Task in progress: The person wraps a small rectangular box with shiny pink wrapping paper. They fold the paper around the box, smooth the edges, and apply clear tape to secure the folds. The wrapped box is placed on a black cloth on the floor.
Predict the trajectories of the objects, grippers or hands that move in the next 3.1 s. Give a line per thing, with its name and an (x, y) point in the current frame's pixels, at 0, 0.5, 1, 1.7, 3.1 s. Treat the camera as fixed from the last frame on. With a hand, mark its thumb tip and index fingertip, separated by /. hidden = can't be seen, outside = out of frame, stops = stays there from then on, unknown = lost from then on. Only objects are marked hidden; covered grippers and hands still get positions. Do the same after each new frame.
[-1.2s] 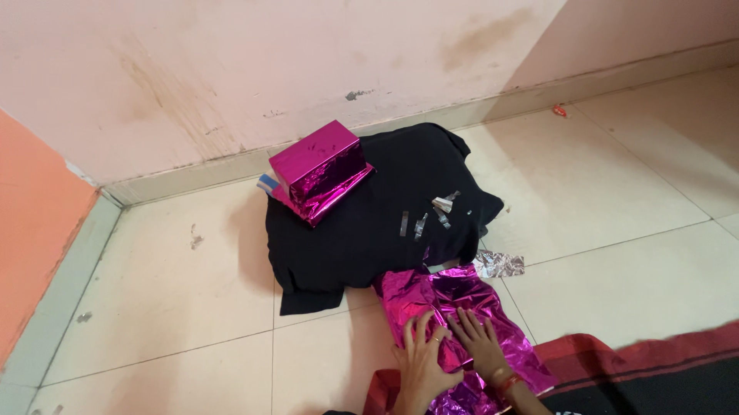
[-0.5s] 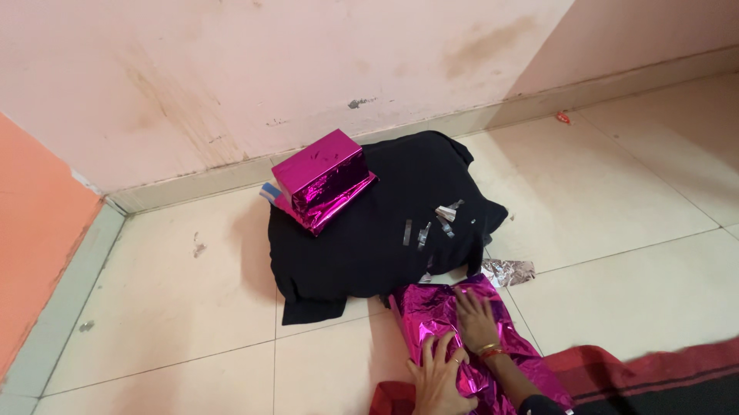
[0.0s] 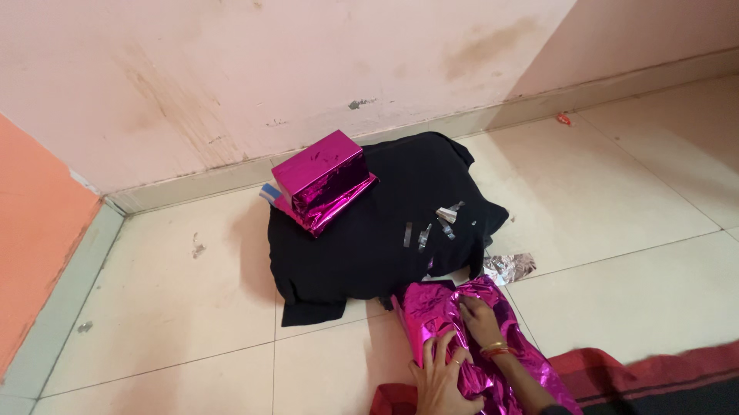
shiny pink wrapping paper sheet: (471, 344) (475, 347) (473, 359) (429, 366) (431, 368)
small black and orange printed box: hidden hidden hidden (438, 339) (573, 310)
left hand: (478, 403)/(467, 362) (486, 392)/(462, 341) (424, 327)/(412, 312) (337, 339)/(325, 326) (331, 334)/(317, 345)
right hand: (458, 302)/(458, 292) (443, 346)/(470, 310) (450, 338)/(459, 300) (425, 381)/(445, 317) (416, 347)/(416, 317)

